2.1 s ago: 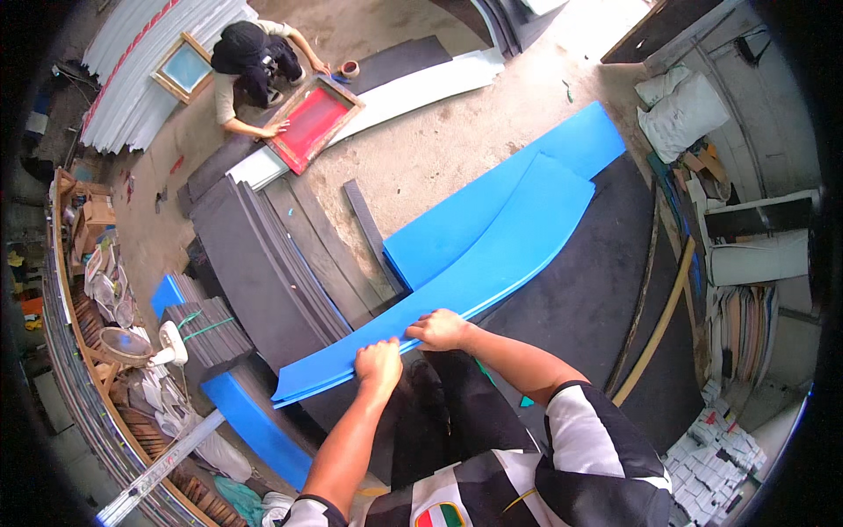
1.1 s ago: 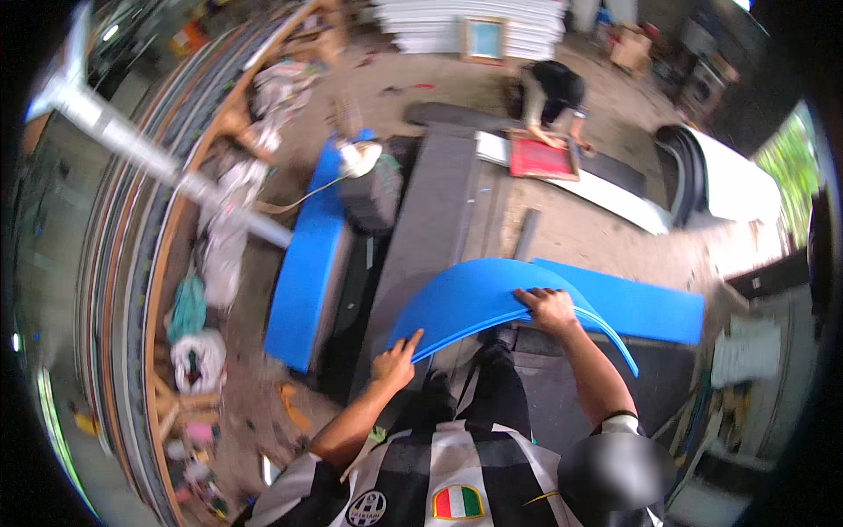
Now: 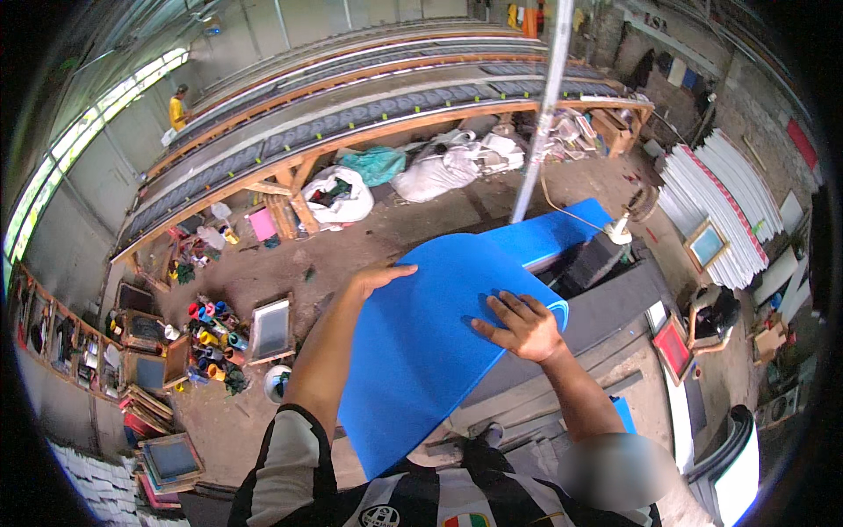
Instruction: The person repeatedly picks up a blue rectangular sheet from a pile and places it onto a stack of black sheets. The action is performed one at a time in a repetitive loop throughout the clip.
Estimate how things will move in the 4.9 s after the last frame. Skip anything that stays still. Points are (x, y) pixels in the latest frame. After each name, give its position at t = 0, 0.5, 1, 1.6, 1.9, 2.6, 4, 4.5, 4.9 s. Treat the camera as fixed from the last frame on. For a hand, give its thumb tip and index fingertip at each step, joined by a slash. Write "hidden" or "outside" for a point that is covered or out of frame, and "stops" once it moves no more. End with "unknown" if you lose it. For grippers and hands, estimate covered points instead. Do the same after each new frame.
blue foam sheets: (441, 316) (366, 291) (377, 280) (426, 240) (435, 243) (441, 265) (497, 250) (511, 254) (505, 253)
left hand: (417, 265)/(408, 268) (285, 252)/(290, 248) (301, 243)/(327, 249) (377, 198)/(387, 202) (406, 173)/(416, 189) (457, 213)/(456, 227) (464, 239)/(464, 245) (504, 232)/(499, 238) (499, 230)/(495, 234)
right hand: (494, 331)/(476, 319) (417, 274)/(406, 268) (382, 243)/(397, 223) (441, 230)/(458, 224) (444, 231)/(469, 235) (401, 277)/(422, 296) (480, 268)/(491, 279) (491, 269)/(489, 285) (465, 284)/(470, 294)

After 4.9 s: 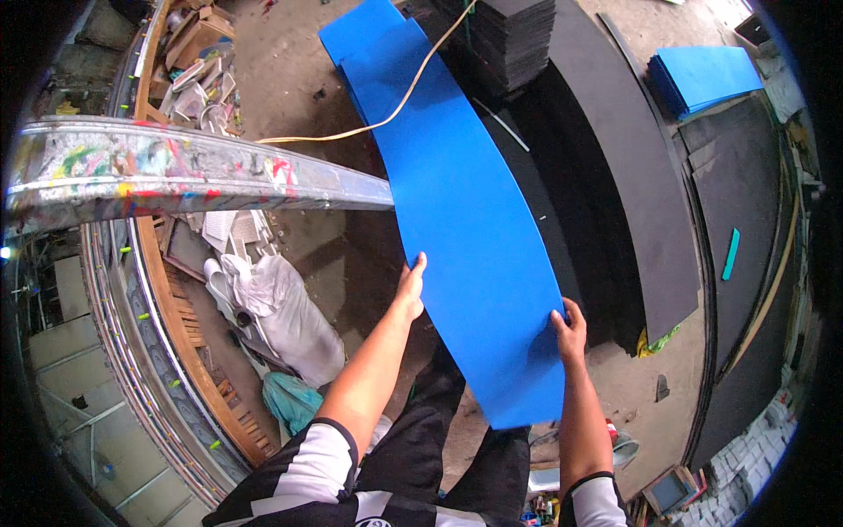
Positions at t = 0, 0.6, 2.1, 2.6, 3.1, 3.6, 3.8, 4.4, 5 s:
blue foam sheets: (472, 231) (458, 197) (475, 242) (478, 244) (471, 231) (466, 221) (455, 198) stops
left hand: (424, 247)/(420, 247) (431, 266)/(433, 270) (455, 336)/(447, 344) (463, 336)/(451, 342) (462, 334)/(457, 341) (462, 332)/(450, 346) (494, 351)/(474, 352) (663, 467)/(660, 450) (730, 437)/(728, 424)
right hand: (552, 314)/(562, 299) (532, 252)/(545, 229) (545, 340)/(557, 331) (547, 342)/(568, 333) (540, 336)/(559, 321) (539, 340)/(562, 320) (551, 364)/(574, 346) (658, 472)/(670, 459) (728, 443)/(735, 430)

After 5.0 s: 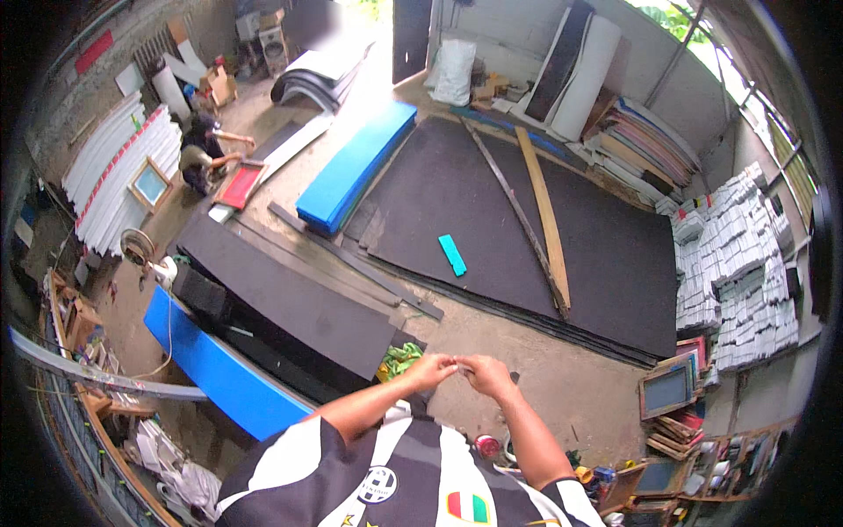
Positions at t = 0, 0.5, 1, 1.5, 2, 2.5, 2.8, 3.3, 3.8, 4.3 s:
blue foam sheets: (358, 161) (358, 161) (358, 161) (358, 161) (358, 161) (358, 161) (358, 161) (349, 180) (344, 177) (334, 187)
left hand: (459, 366)/(456, 361) (474, 275)/(471, 278) (435, 215)/(428, 220) (367, 194)/(360, 196) (339, 222)/(334, 224) (341, 232)/(335, 233) (341, 221)/(330, 216) (346, 225)/(330, 220) (317, 229)/(312, 218) (320, 211)/(316, 208)
right hand: (461, 370)/(459, 358) (477, 280)/(470, 269) (444, 211)/(431, 207) (374, 192)/(361, 187) (358, 212)/(348, 207) (353, 222)/(335, 219) (349, 220)/(334, 216) (348, 219)/(332, 216) (355, 186)/(345, 185) (352, 178)/(339, 178)

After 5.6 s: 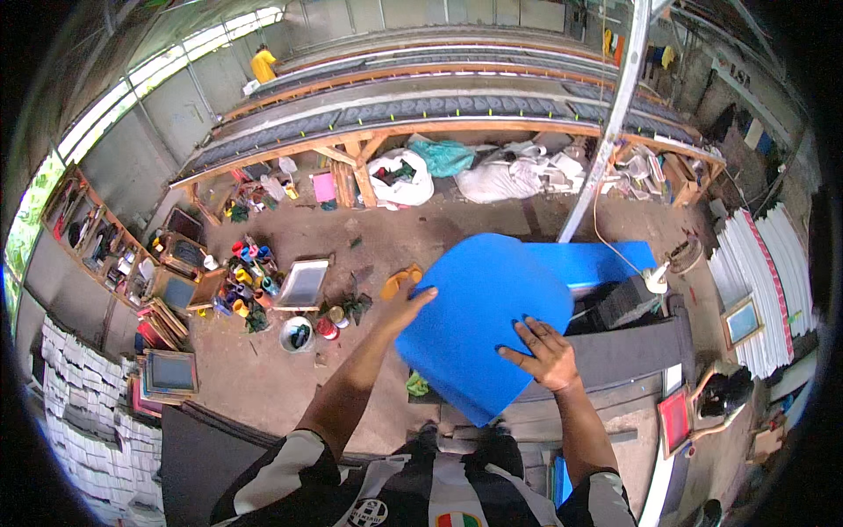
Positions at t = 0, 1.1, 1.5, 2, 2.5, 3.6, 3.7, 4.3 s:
blue foam sheets: (485, 310) (316, 278) (359, 230) (419, 211) (472, 188) (468, 251) (469, 252) (528, 252)
left hand: (438, 296)/(427, 282) (275, 275)/(296, 276) (313, 236)/(327, 229) (386, 176)/(395, 177) (439, 145)/(447, 152) (514, 218)/(518, 228) (516, 221)/(520, 231) (552, 242)/(556, 250)
right hand: (525, 357)/(508, 347) (360, 277)/(369, 250) (400, 274)/(421, 249) (441, 243)/(468, 230) (463, 250)/(475, 259) (401, 249)/(420, 276) (402, 247)/(422, 275) (478, 261)/(495, 284)

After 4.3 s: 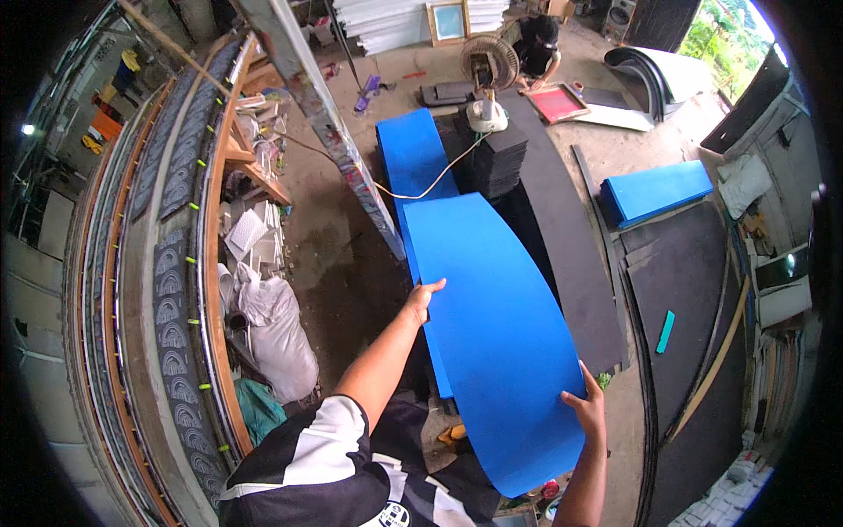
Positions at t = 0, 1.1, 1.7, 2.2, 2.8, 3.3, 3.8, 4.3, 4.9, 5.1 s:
blue foam sheets: (494, 323) (446, 260) (449, 259) (454, 285) (453, 290) (457, 248) stops
left hand: (445, 281)/(444, 273) (424, 319)/(425, 319) (417, 300)/(411, 303) (411, 327)/(402, 332) (408, 325)/(397, 335) (420, 337)/(401, 331) (527, 443)/(528, 433) (589, 501)/(589, 493) (679, 453)/(676, 448) (698, 428)/(695, 423)
right hand: (561, 397)/(580, 363) (485, 274)/(496, 263) (495, 347)/(505, 345) (494, 369)/(500, 360) (491, 365)/(495, 362) (481, 374)/(499, 361) (533, 449)/(543, 444) (590, 507)/(597, 502) (678, 455)/(682, 448) (695, 430)/(699, 421)

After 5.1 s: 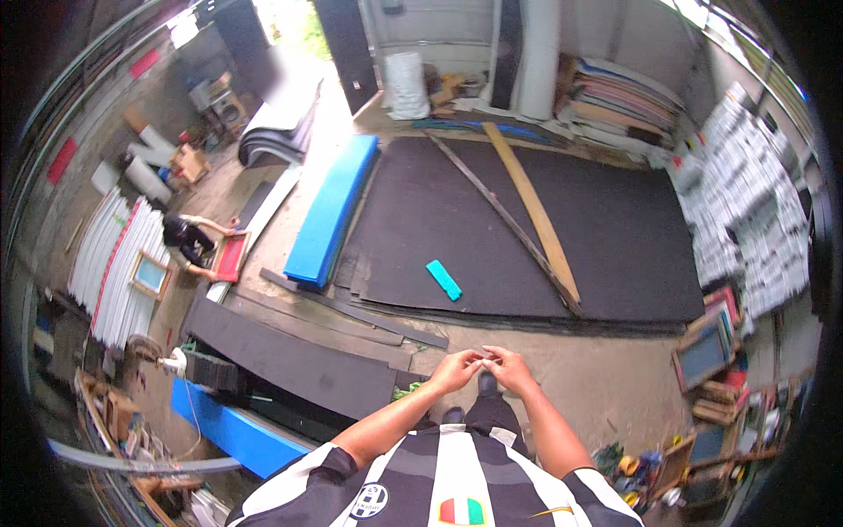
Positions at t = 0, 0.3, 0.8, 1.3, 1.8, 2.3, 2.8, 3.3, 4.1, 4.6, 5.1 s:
blue foam sheets: (332, 208) (332, 208) (332, 208) (332, 208) (332, 208) (332, 208) (331, 224) (334, 233) (332, 228) (309, 217) (302, 231)
left hand: (481, 362)/(480, 357) (455, 300)/(453, 297) (395, 265)/(393, 266) (331, 255)/(328, 254) (318, 273)/(315, 272) (332, 296)/(331, 297) (332, 296)/(332, 297) (322, 294)/(325, 300) (307, 282)/(309, 287) (289, 272)/(288, 268) (282, 285)/(279, 280)
right hand: (485, 362)/(486, 347) (463, 298)/(459, 286) (398, 258)/(390, 251) (334, 252)/(331, 247) (327, 267)/(318, 262) (335, 291)/(328, 295) (329, 282)/(323, 282) (331, 289)/(325, 288) (330, 254)/(322, 252) (302, 261)/(298, 259) (304, 261)/(302, 264)

